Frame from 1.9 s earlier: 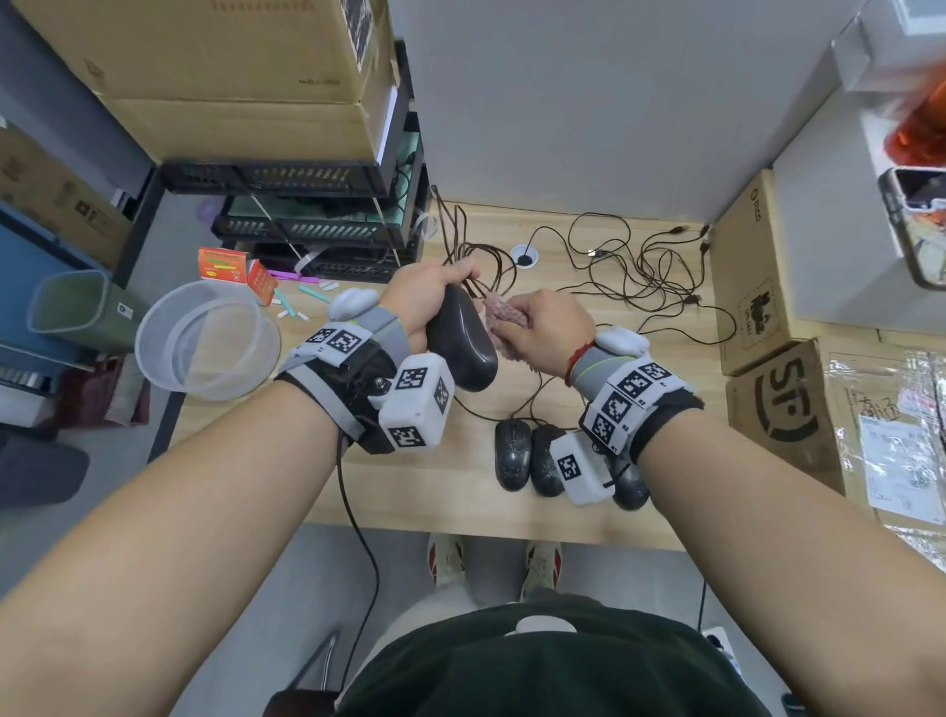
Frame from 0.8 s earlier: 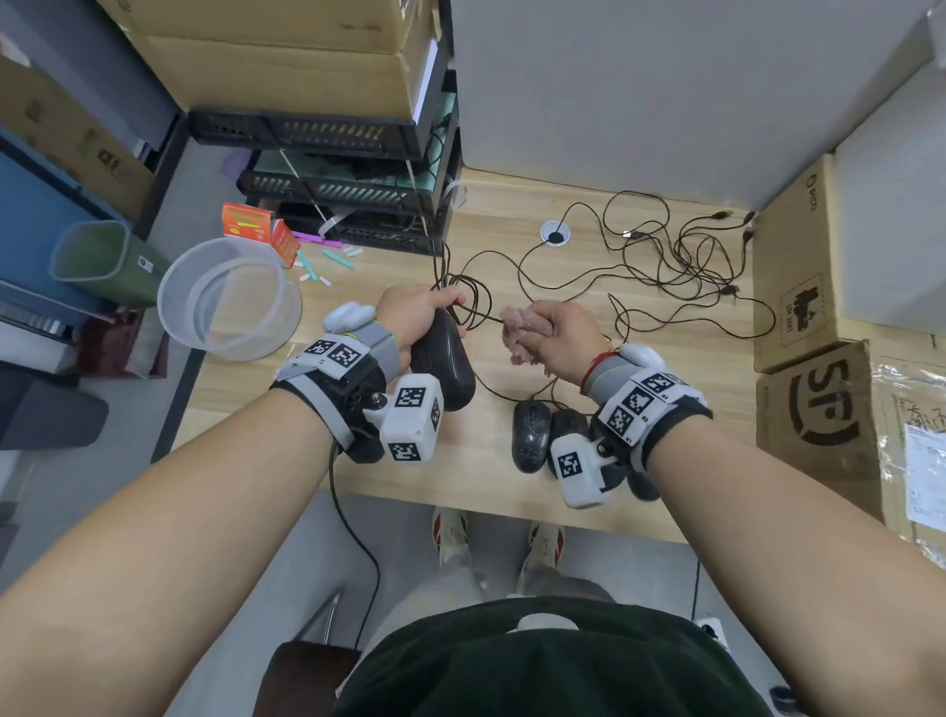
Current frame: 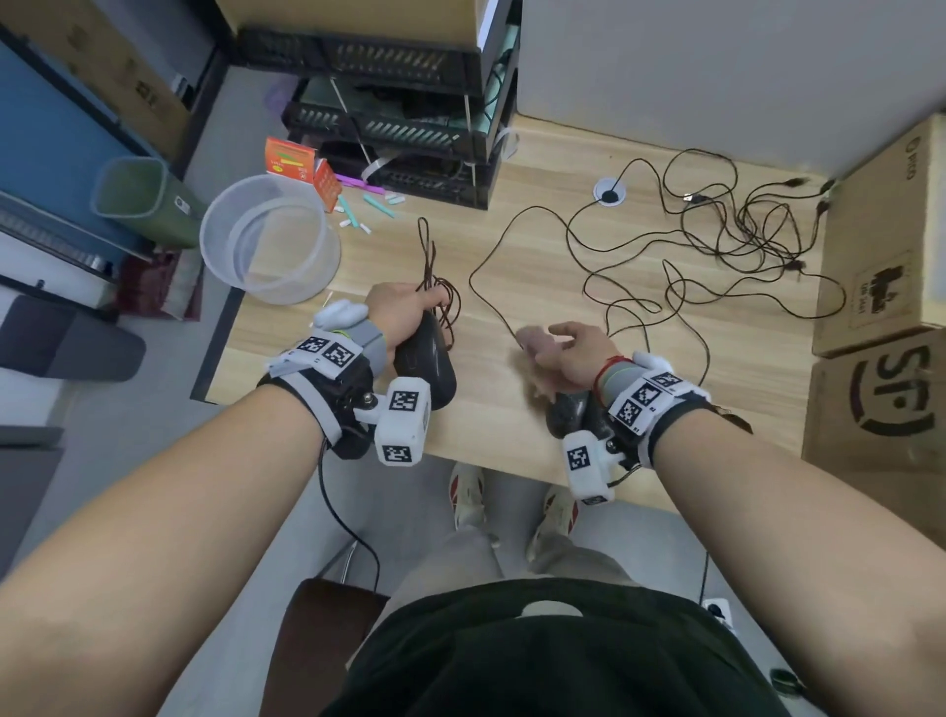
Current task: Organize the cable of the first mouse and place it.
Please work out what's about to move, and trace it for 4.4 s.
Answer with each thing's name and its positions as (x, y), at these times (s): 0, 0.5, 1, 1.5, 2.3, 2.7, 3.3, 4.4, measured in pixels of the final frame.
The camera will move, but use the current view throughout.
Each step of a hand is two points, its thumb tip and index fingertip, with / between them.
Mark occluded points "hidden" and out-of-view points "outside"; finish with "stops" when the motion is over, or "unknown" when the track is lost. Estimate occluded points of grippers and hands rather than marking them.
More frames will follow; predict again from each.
black wired mouse: (426, 361) (459, 312) (477, 235) (474, 198) (533, 105) (512, 96) (520, 159) (548, 89)
small pink cloth: (537, 359) (531, 387) stops
left hand: (452, 299)/(446, 309) (535, 247)/(508, 261) (572, 131)/(539, 156) (534, 40)/(497, 96) (561, 47)/(567, 104) (560, 57)/(539, 93) (566, 161)/(541, 162) (585, 93)/(519, 95)
right hand: (533, 352)/(546, 333) (550, 226)/(529, 136) (568, 175)/(602, 99) (492, 197)/(495, 204) (569, 144)/(556, 195) (583, 128)/(602, 173) (564, 136)/(579, 158) (543, 163)/(530, 205)

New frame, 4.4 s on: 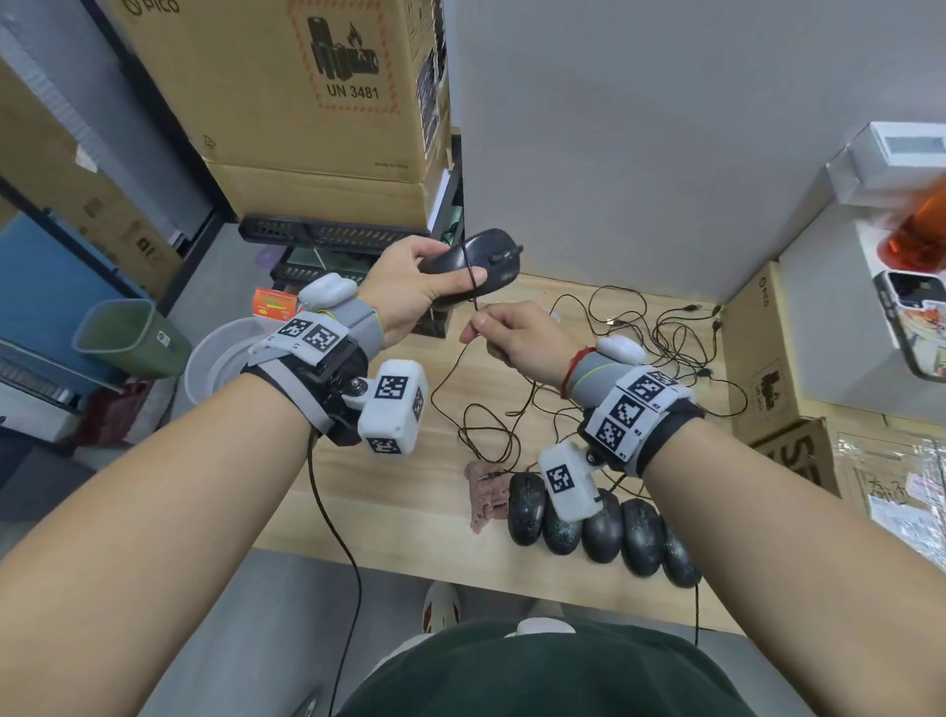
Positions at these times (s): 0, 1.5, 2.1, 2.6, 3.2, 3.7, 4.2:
black wired mouse: (473, 266) (442, 290) (502, 310) (450, 292) (501, 300) (454, 268) (497, 311)
left hand: (495, 273)/(455, 266) (458, 308)/(427, 275) (503, 336)/(490, 291) (461, 307)/(433, 275) (505, 332)/(492, 286) (467, 281)/(436, 255) (500, 334)/(486, 294)
right hand: (475, 313)/(467, 343) (462, 305)/(473, 328) (503, 282)/(510, 294) (472, 302)/(484, 330) (494, 276)/(502, 292) (475, 303)/(479, 325) (493, 253)/(501, 274)

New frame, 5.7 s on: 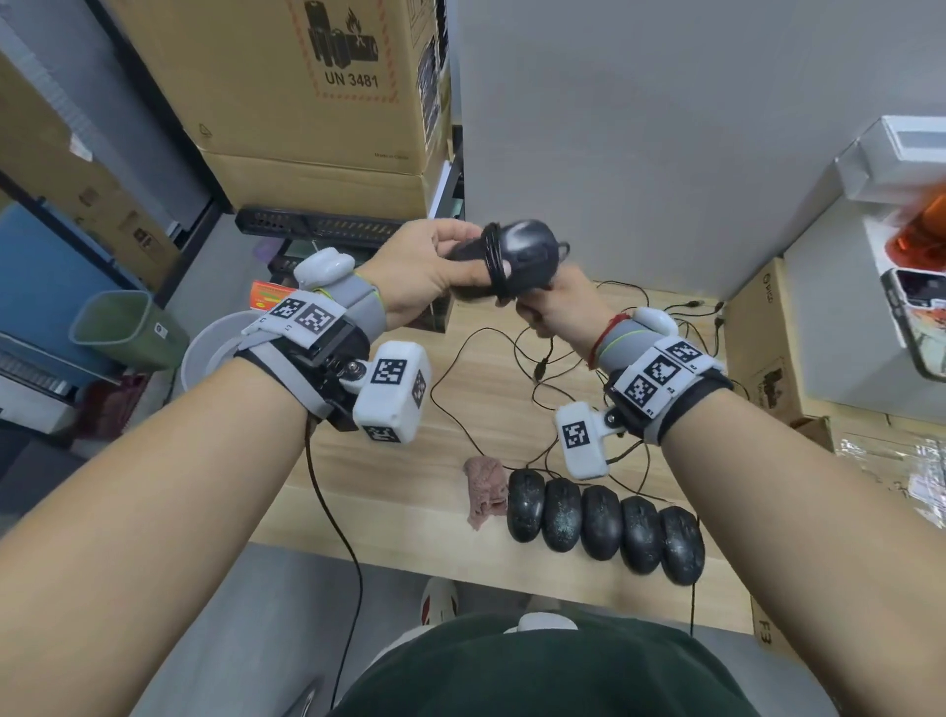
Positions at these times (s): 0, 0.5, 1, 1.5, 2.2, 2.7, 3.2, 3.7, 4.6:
black wired mouse: (506, 259) (456, 290) (502, 319) (511, 321) (504, 300) (535, 338) (501, 330) (489, 308) (478, 315)
left hand: (500, 279)/(490, 256) (466, 305)/(444, 275) (491, 342)/(481, 282) (529, 294)/(505, 283) (505, 272)/(503, 264) (515, 306)/(518, 315) (484, 318)/(487, 319) (467, 326)/(458, 315) (484, 376)/(483, 374)
right hand: (513, 291)/(511, 306) (477, 302)/(491, 319) (495, 275)/(509, 281) (507, 273)/(520, 291) (519, 274)/(499, 287) (530, 334)/(530, 321) (494, 330)/(499, 322) (481, 311)/(491, 308) (464, 316)/(490, 315)

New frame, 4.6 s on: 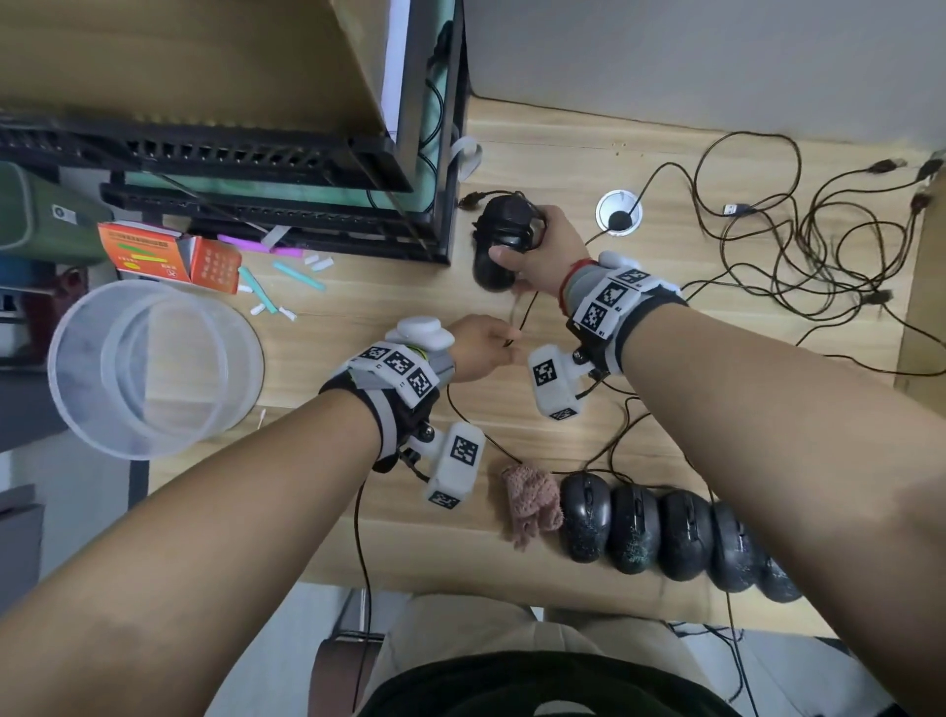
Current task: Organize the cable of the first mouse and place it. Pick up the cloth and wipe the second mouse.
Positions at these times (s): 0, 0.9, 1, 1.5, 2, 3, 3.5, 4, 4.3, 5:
small pink cloth: (531, 503) (531, 503) (531, 503) (531, 503) (531, 503) (531, 503) (531, 503) (546, 514) (610, 513) (647, 486)
black wired mouse: (584, 516) (584, 516) (584, 516) (584, 516) (584, 516) (584, 516) (584, 516) (584, 516) (584, 516) (573, 496)
left hand: (519, 348)/(516, 333) (497, 297)/(469, 236) (497, 298)/(470, 237) (495, 293)/(467, 237) (509, 299)/(474, 234) (496, 302)/(466, 268) (525, 412)/(481, 418) (543, 506)/(538, 504) (594, 525)/(611, 504) (598, 545)/(545, 481)
right hand: (481, 248)/(521, 221) (500, 230)/(496, 221) (503, 231)/(496, 223) (495, 227)/(492, 219) (502, 238)/(496, 224) (500, 229)/(529, 202) (522, 327)/(530, 328) (576, 461)/(587, 466) (604, 491)/(601, 493) (658, 464)/(663, 471)

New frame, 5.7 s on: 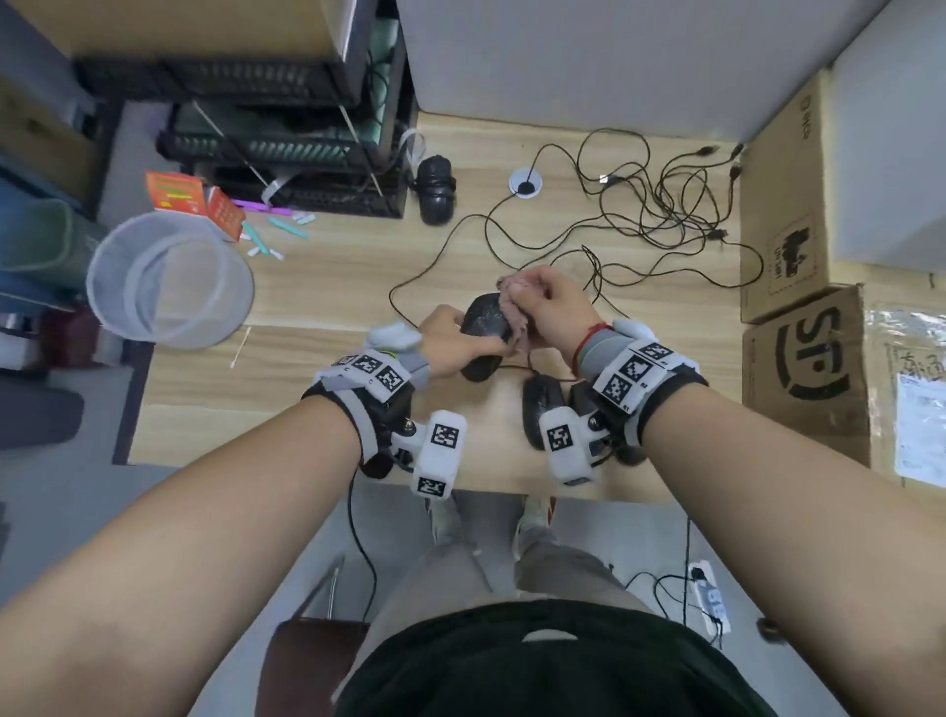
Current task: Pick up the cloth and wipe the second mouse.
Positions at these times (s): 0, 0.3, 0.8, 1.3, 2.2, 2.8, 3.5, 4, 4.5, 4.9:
small pink cloth: (514, 308) (501, 250) (449, 260) (438, 279) (456, 227) (432, 235) (485, 182) (488, 180) (510, 160) (504, 163)
black wired mouse: (483, 336) (460, 280) (429, 279) (433, 243) (429, 256) (421, 215) (437, 224) (439, 217) (454, 201) (445, 200)
left hand: (510, 347)/(481, 340) (442, 210)/(493, 263) (431, 231)/(455, 246) (415, 205)/(450, 232) (430, 194)/(462, 225) (414, 174)/(455, 203) (425, 178)/(448, 197) (434, 176)/(449, 192) (441, 172)/(455, 188) (435, 167)/(451, 184)
right hand: (507, 286)/(504, 286) (480, 225)/(492, 219) (425, 270)/(443, 258) (432, 320)/(430, 293) (430, 255)/(446, 235) (406, 273)/(430, 248) (451, 179)/(488, 179) (472, 174)/(502, 173) (483, 134)/(524, 146) (479, 141)/(516, 152)

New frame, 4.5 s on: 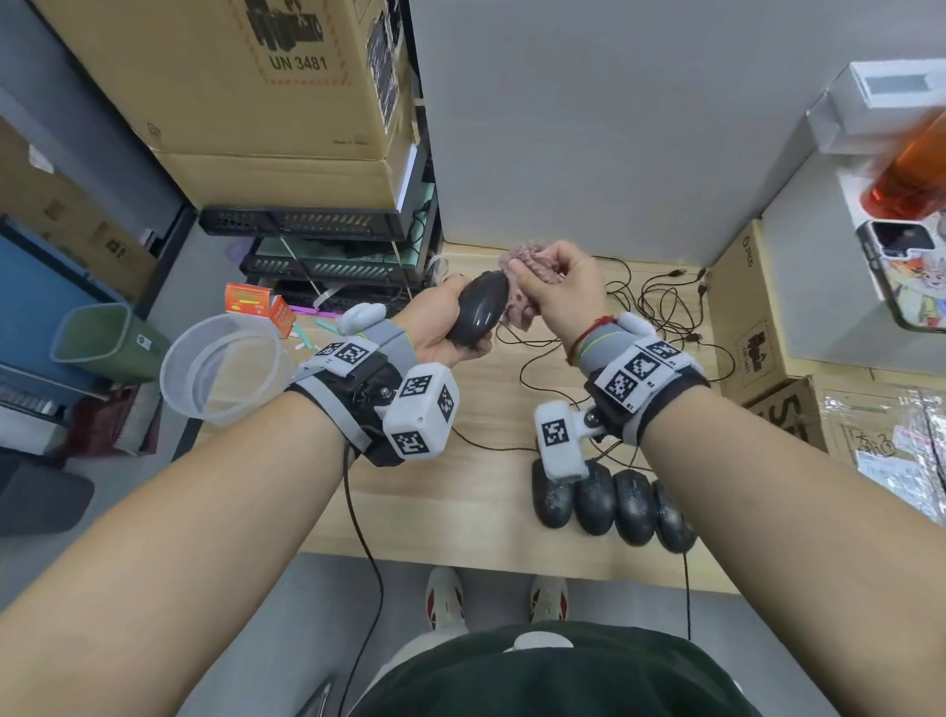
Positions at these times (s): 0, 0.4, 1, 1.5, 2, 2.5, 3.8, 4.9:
small pink cloth: (523, 281) (518, 283) (503, 296) (516, 268) (489, 279) (477, 313) (473, 308) (463, 332)
black wired mouse: (479, 308) (473, 307) (466, 326) (479, 318) (469, 325) (461, 333) (451, 323) (448, 291)
left hand: (471, 287)/(481, 299) (467, 284)/(478, 296) (470, 281)/(484, 303) (457, 260)/(507, 321) (440, 255)/(500, 296) (462, 279)/(497, 310) (483, 280)/(496, 301) (463, 271)/(497, 313)
right hand: (503, 264)/(533, 272) (501, 268)/(527, 276) (486, 292)/(496, 288) (495, 265)/(500, 257) (479, 289)/(482, 280) (454, 322)/(461, 308) (458, 335)/(468, 312) (453, 365)/(461, 341)

